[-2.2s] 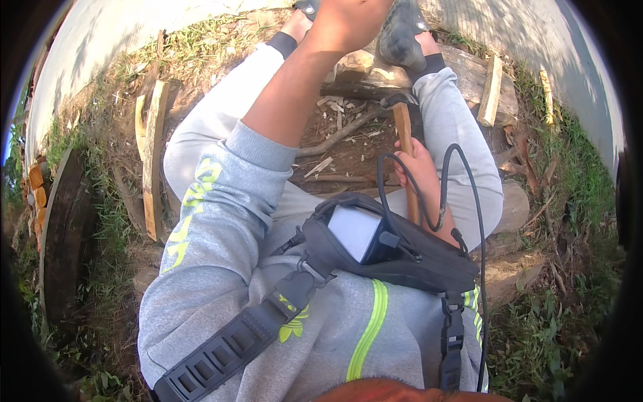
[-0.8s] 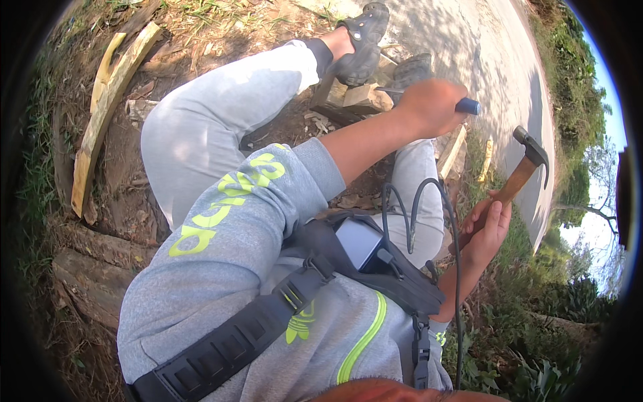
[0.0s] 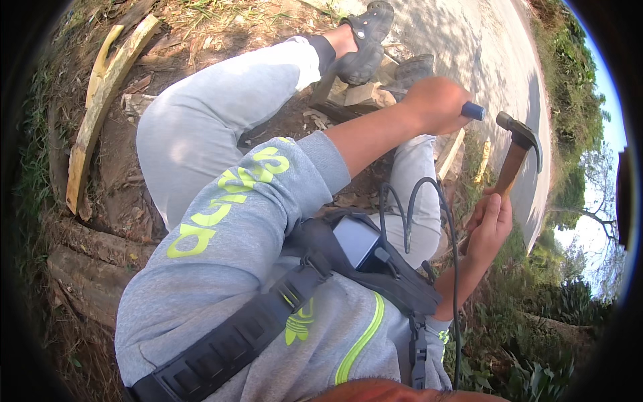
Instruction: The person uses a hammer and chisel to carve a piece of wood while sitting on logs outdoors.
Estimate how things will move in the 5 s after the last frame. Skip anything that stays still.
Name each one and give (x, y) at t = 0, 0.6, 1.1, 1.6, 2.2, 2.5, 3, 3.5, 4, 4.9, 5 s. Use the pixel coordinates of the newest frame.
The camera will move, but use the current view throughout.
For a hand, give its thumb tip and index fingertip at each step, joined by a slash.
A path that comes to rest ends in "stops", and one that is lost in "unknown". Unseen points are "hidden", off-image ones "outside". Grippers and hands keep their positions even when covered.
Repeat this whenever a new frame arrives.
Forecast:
claw hammer with wooden handle: (510, 169) (522, 170) (520, 159) (520, 157) (513, 150) (544, 205) (451, 156) (408, 69) (430, 67) (405, 59) (403, 60)
chisel with blue handle: (468, 111) (467, 108) (468, 99) (469, 104) (468, 101) (467, 103) (460, 99) (458, 111) (470, 109) (468, 97) (469, 97)
left hand: (465, 117)/(457, 112) (463, 117)/(459, 112) (465, 108)/(462, 104) (464, 112)/(463, 106) (467, 109)/(461, 106) (464, 112)/(462, 107) (467, 111)/(458, 110) (459, 118)/(452, 115) (469, 117)/(461, 113) (473, 104)/(464, 100) (475, 103)/(464, 100)
right hand: (500, 195)/(492, 188) (505, 185)/(490, 186) (511, 181)/(498, 184) (512, 179)/(498, 182) (505, 172)/(491, 178) (531, 216)/(511, 210) (424, 162)/(435, 163) (381, 105)/(398, 93) (394, 101)/(405, 85) (411, 89)/(417, 79) (412, 89)/(418, 80)

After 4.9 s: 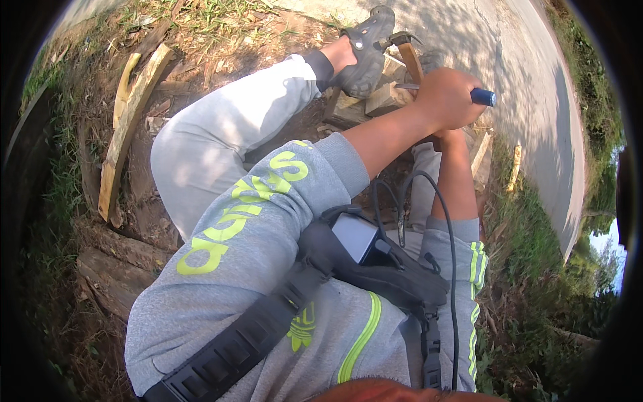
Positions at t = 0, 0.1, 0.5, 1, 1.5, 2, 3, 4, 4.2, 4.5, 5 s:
claw hammer with wooden handle: (412, 63) (410, 64) (435, 67) (538, 164) (527, 141) (528, 138) (526, 128) (554, 133) (539, 133) (565, 152) (561, 154)
chisel with blue handle: (477, 95) (478, 96) (479, 104) (485, 93) (484, 93) (484, 87) (486, 93) (483, 90) (484, 88) (481, 79) (482, 82)
left hand: (483, 103)/(474, 100) (484, 102)/(474, 100) (481, 110)/(469, 106) (483, 100)/(475, 97) (483, 101)/(475, 95) (483, 94)/(476, 91) (483, 100)/(475, 95) (482, 97)/(474, 95) (482, 95)/(475, 93) (483, 86)/(475, 86) (482, 90)/(473, 89)
right hand: (421, 94)/(428, 83) (423, 94)/(429, 84) (429, 102)/(434, 101) (529, 179)/(517, 177) (533, 161)/(522, 170) (532, 161)/(520, 170) (529, 152)/(519, 163) (544, 157)/(528, 161) (536, 157)/(524, 165) (531, 157)/(520, 165) (533, 157)/(519, 166)

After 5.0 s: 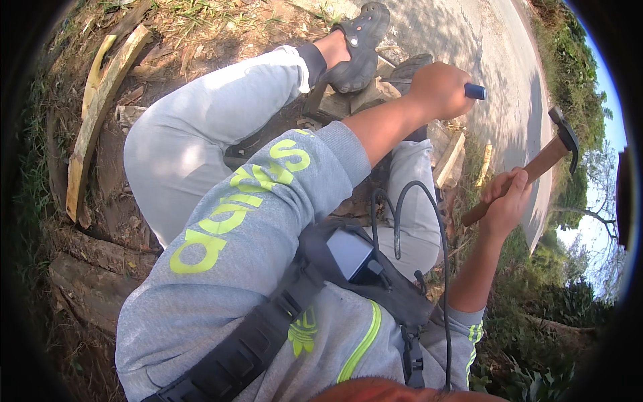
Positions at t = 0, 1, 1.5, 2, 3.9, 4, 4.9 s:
claw hammer with wooden handle: (541, 164) (470, 176) (495, 163) (505, 165) hidden hidden (513, 173)
chisel with blue handle: (470, 90) (452, 70) (424, 55) (441, 80) (435, 66) (437, 66) (438, 71)
left hand: (470, 98)/(461, 95) (455, 70)/(437, 66) (440, 67)/(431, 75) (462, 87)/(455, 83) (450, 78)/(434, 85) (451, 79)/(436, 85) (457, 81)/(437, 89)
right hand: (514, 165)/(500, 171) (461, 187)/(447, 193) (492, 170)/(483, 170) (510, 171)/(504, 171) (523, 163)/(511, 165) (526, 167)/(513, 166) (513, 176)/(503, 173)

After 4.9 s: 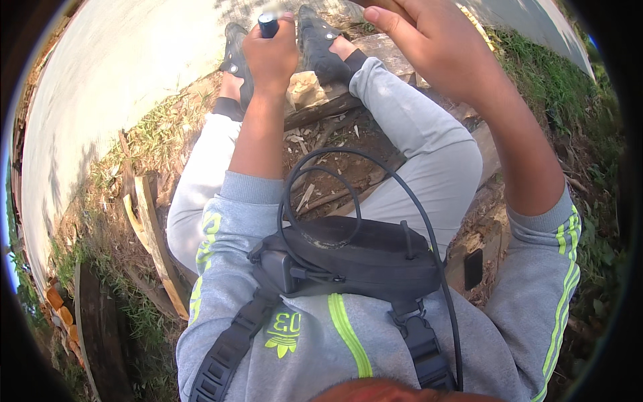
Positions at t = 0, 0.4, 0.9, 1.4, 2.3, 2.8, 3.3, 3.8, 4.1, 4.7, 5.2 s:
claw hammer with wooden handle: (387, 6) (342, 22) (339, 92) (343, 91) (342, 91) (343, 91) (383, 42) outside outside hidden outside
chisel with blue handle: (268, 26) (267, 29) (247, 33) (246, 50) (279, 70) (282, 71) (297, 15) (311, 9) (330, 5) outside (328, 1)
left hand: (289, 11)/(289, 33) (282, 16)/(283, 33) (265, 19)/(263, 41) (203, 9)/(211, 28) (264, 7)/(271, 26) (271, 7)/(275, 21) (307, 8)/(305, 19) (320, 10)/(320, 15) (335, 15)/(334, 14) (324, 6)/(324, 12) (334, 10)/(334, 13)
right hand: (380, 10)/(388, 19) (362, 21)/(374, 29) (350, 108)/(363, 110) (355, 108)/(368, 110) (355, 109)/(368, 110) (355, 109)/(368, 110) (384, 65)/(387, 80) (396, 2)/(409, 14) (404, 1)/(413, 17) outside (415, 3)/(427, 21)

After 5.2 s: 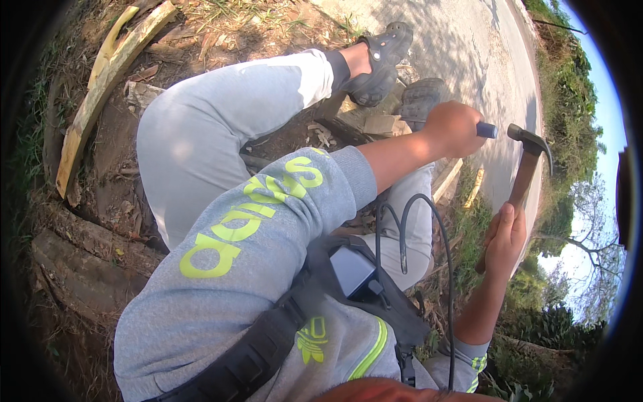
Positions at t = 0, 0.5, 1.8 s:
claw hammer with wooden handle: (522, 183) (567, 232) (557, 228)
right hand: (516, 206)/(506, 210) (542, 221)/(530, 219) (533, 217)/(521, 217)

